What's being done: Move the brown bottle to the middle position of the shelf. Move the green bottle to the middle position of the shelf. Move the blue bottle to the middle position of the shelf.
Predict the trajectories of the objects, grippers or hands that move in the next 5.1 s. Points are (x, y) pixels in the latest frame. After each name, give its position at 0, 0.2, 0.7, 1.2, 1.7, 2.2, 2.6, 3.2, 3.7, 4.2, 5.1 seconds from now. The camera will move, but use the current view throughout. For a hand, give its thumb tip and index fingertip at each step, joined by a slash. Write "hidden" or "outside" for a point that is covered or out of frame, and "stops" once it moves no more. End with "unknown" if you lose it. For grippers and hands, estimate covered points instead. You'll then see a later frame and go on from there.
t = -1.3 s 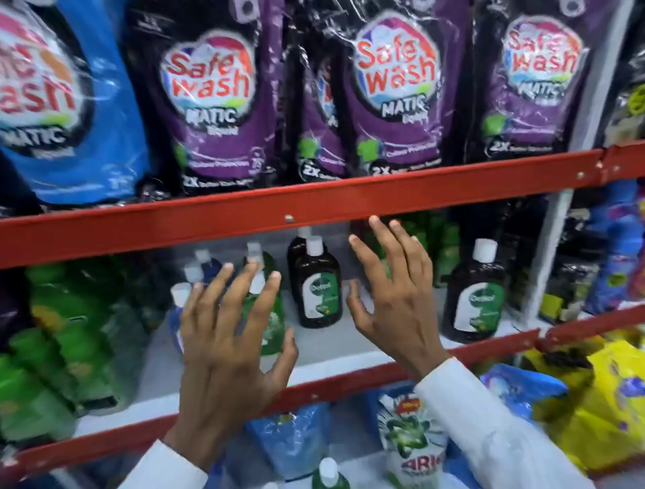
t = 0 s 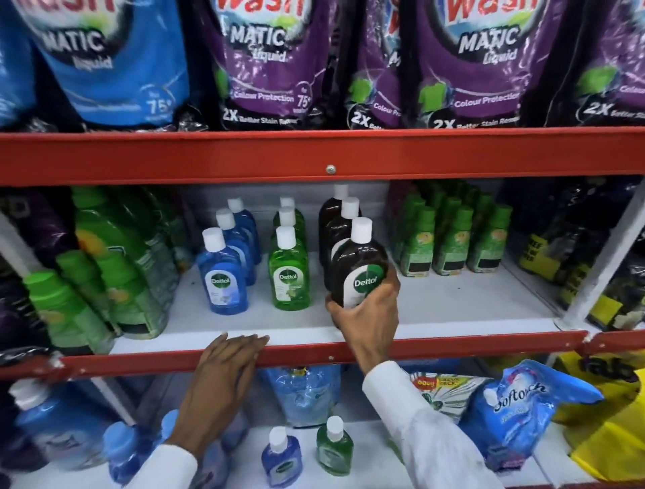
green Dettol bottle: (335, 449) (335, 449) (335, 449) (320, 412) (283, 300) (280, 301) (276, 297) stops
blue Dettol bottle: (281, 460) (281, 460) (281, 460) (281, 460) (281, 460) (281, 460) (281, 460) (233, 380) (216, 301) stops
left hand: (249, 361)/(265, 341) (250, 361)/(268, 340) (217, 368)/(228, 340) (218, 375)/(230, 340) (208, 386)/(230, 340) (209, 386)/(230, 338) (188, 388)/(205, 340) (158, 398)/(198, 341) (155, 387)/(173, 337) (206, 329)/(202, 308) (215, 330)/(201, 313)
right hand: (325, 299)/(384, 267) (323, 301)/(388, 268) (333, 439)/(335, 395) (323, 425)/(325, 386) (277, 296)/(292, 276) (282, 309)/(299, 265) (286, 475)/(283, 427) (219, 389)/(235, 350) (200, 296)/(215, 271) (222, 322)/(238, 300) (233, 328)/(241, 308)

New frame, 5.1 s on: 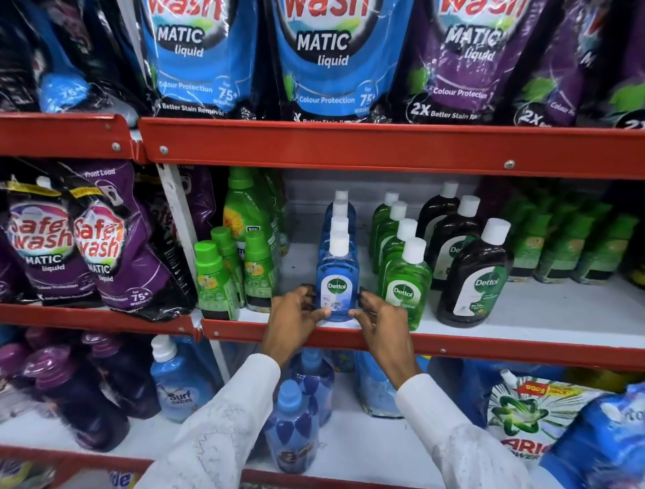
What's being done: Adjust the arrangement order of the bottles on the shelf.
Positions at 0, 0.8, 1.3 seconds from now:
left hand: (334, 311)/(317, 294) (395, 311)/(388, 304) (393, 310)/(385, 303)
right hand: (352, 311)/(357, 294) (423, 309)/(426, 297) (420, 310)/(425, 296)

